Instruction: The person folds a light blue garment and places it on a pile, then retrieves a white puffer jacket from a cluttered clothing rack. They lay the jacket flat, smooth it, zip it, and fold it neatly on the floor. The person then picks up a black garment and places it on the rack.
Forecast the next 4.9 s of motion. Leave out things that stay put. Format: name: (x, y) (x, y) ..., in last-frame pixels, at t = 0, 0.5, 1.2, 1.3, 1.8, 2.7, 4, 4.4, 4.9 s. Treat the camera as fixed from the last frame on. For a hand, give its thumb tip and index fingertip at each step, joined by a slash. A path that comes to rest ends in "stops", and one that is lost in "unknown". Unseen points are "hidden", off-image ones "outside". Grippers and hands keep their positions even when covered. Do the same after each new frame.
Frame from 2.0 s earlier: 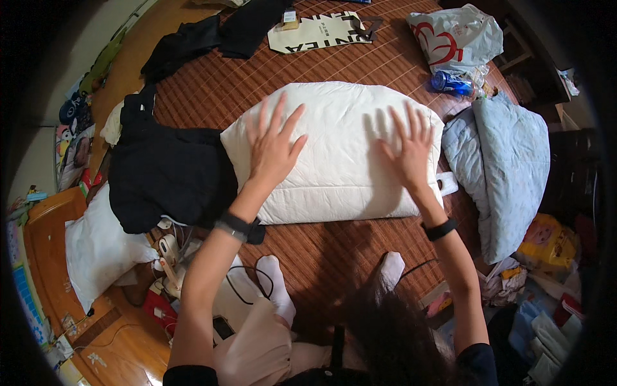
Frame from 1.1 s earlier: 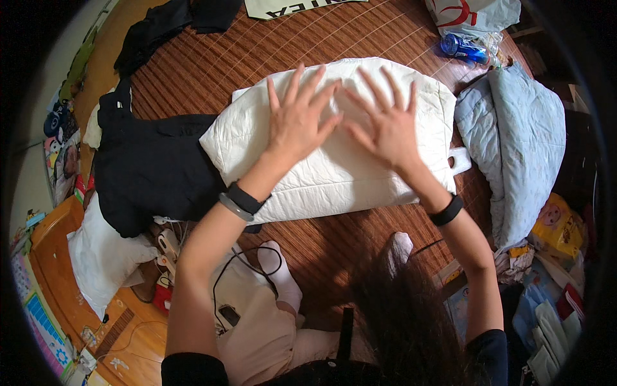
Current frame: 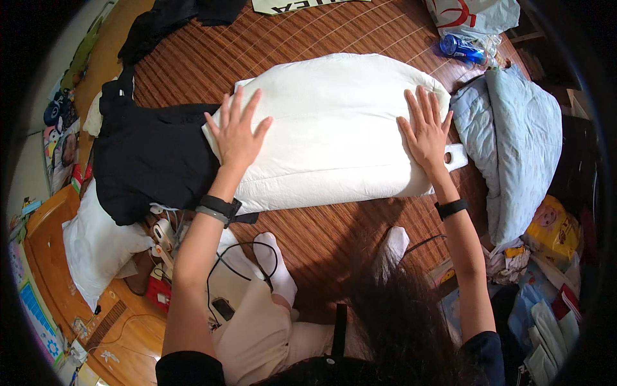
folded white puffer jacket: (333, 133) (333, 133) (324, 135) (324, 135) (321, 124) (330, 121) (341, 137) stops
left hand: (274, 118)/(263, 89) (255, 121)/(248, 98) (237, 134)/(219, 132) (237, 132)/(219, 131) (210, 116)/(224, 110) (217, 106)/(223, 104) (239, 115)/(250, 122) (247, 117)/(250, 122) (248, 119)/(251, 122)
right hand: (400, 117)/(407, 92) (403, 117)/(413, 92) (422, 112)/(435, 96) (422, 112)/(434, 96) (421, 111)/(444, 105) (425, 113)/(447, 107) (429, 143)/(422, 143) (425, 144)/(419, 141) (423, 145)/(419, 143)

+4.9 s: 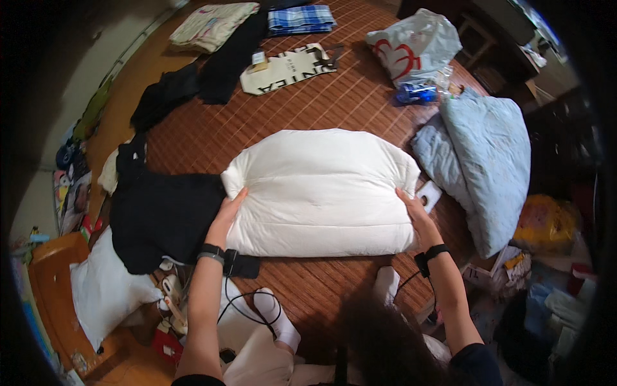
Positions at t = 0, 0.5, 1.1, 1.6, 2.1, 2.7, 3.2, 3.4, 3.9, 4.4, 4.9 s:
folded white puffer jacket: (322, 193) (348, 176) (469, 156) (476, 146) (488, 138) stops
black padded jacket: (164, 217) (164, 217) (164, 217) (174, 229) (172, 225) (157, 215) (269, 209) (285, 201) (308, 197) hidden hidden
left hand: (245, 188)/(248, 191) (240, 138)/(243, 145) (424, 119)/(415, 100) (188, 181)/(191, 182) (177, 235)/(175, 245) (199, 196)/(196, 192) (219, 211)/(217, 207) (221, 191)/(216, 191) (252, 178)/(274, 169) unknown
right hand: (397, 189)/(395, 189) (448, 180)/(437, 179) (519, 199)/(513, 206) (527, 192)/(535, 201) (465, 152)/(470, 126) (421, 191)/(413, 179) (347, 181)/(349, 154) (348, 210)/(364, 165) unknown

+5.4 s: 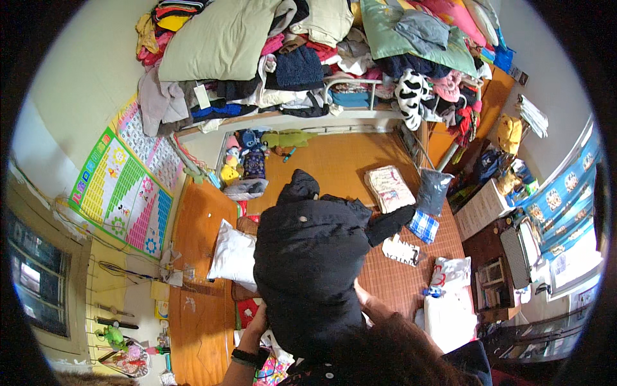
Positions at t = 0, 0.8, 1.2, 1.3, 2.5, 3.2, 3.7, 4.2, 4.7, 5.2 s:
black padded jacket: (310, 261) (356, 186) (331, 191) (325, 197) (264, 194) stops
navy fuzzy garment: (296, 69) (296, 69) (296, 69) (296, 69) (296, 69) (296, 69) (296, 69) (296, 69) (296, 67) (276, 56)
left hand: (272, 301)/(277, 293) (332, 216)/(333, 216) (291, 215)/(293, 217) (266, 222)/(272, 225) (239, 220)/(242, 220) (291, 134)/(299, 152) (338, 73)/(337, 55) (322, 35)/(331, 22) (305, 83)/(321, 66) (282, 49)/(296, 47)
right hand: (344, 274)/(332, 278) (374, 200)/(375, 200) (349, 193)/(350, 191) (335, 194)/(336, 191) (290, 185)/(288, 184) (348, 100)/(345, 97) (342, 84)/(339, 69) (330, 70)/(332, 64) (317, 43)/(318, 40) (323, 40)/(320, 40)

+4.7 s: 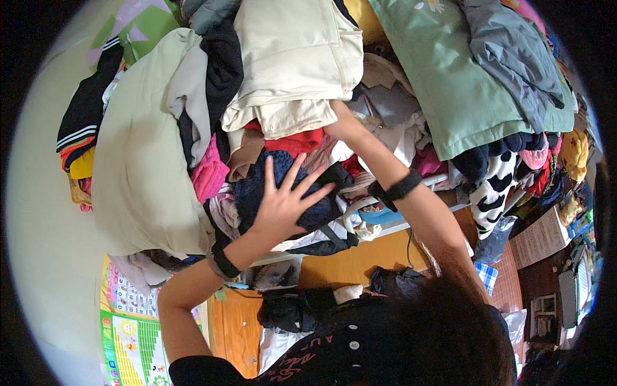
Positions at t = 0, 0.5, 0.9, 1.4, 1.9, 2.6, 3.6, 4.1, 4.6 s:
black buttoned coat: (333, 183) (333, 183) (286, 205) (287, 209) (305, 203) (293, 196) (318, 248) (314, 244) (324, 254)
navy fuzzy garment: (280, 193) (235, 177) (236, 181) (238, 184) (269, 175) (254, 157) (256, 187) (234, 171) (234, 173)
left hand: (305, 221)/(327, 179) (240, 159)/(264, 147) (239, 155)/(265, 145) (239, 158)/(265, 146) (269, 200)/(282, 165) (246, 163)/(262, 146) (266, 213)/(278, 177) (229, 205)/(237, 188) (226, 204)/(237, 189)
right hand: (306, 113)/(306, 98) (313, 109)/(308, 101) (317, 198)/(308, 164) (318, 229)/(302, 220) (301, 248)/(281, 225) (283, 212)/(271, 197) (365, 284)/(361, 272) (368, 279)/(358, 270) (394, 294)/(394, 287)

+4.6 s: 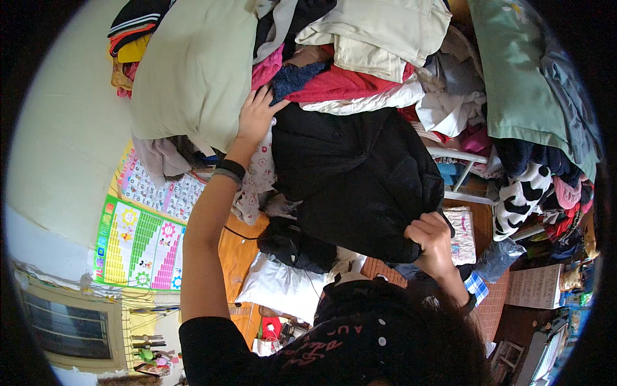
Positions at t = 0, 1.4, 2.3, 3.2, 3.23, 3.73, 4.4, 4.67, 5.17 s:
white and pink printed garment: (257, 179) (257, 179) (257, 185) (284, 250) (287, 249) (316, 295) (338, 292) (371, 293) (350, 11)
navy fuzzy garment: (293, 80) (294, 111) stops
left hand: (273, 110)/(288, 99) (255, 147)/(283, 139) (266, 147)/(296, 143) (271, 270)/(277, 249) (276, 274)/(277, 249) (303, 288)/(308, 275) (327, 249)/(326, 224) (346, 252)/(337, 149) outside
right hand: (407, 246)/(410, 237) (412, 235)/(411, 220) (279, 190)/(289, 174) (300, 254)/(315, 228) (303, 255)/(321, 228) (345, 290)/(349, 275) (374, 285)/(375, 250) (446, 238)/(420, 208) (485, 50)/(495, 13)

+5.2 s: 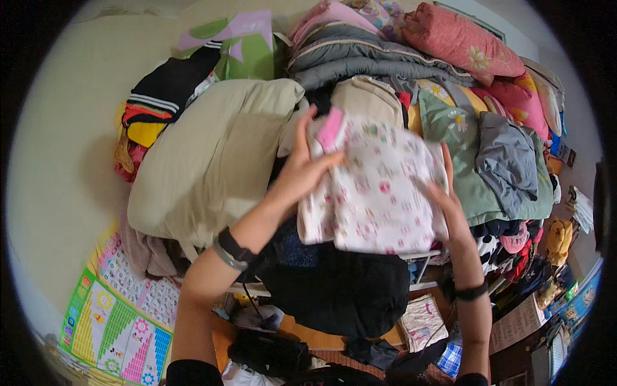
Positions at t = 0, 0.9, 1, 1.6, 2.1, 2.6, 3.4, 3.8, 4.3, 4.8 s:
black buttoned coat: (342, 289) (342, 289) (342, 289) (342, 289) (322, 278) (313, 294) (339, 334) (360, 361) outside outside
white and pink printed garment: (374, 188) (342, 108) (322, 107) hidden hidden hidden hidden hidden (445, 247) (445, 247)
navy fuzzy garment: (292, 246) (292, 246) (292, 246) (306, 225) (307, 243) (304, 241) (300, 238) stops
left hand: (340, 153)/(314, 110) (324, 108)/(326, 102) (325, 160)/(329, 151) (300, 231)/(324, 226) (309, 231)/(327, 226) (302, 219)/(325, 217) (292, 336)/(294, 335) outside/(322, 379) (390, 374)/(397, 373) (379, 372)/(394, 372)
right hand: (435, 186)/(443, 147) (332, 93)/(332, 90) (330, 88)/(331, 85) (346, 284)/(351, 257) (344, 278)/(336, 262) (357, 304)/(344, 293) (376, 374)/(378, 372) outside/(417, 385) outside outside

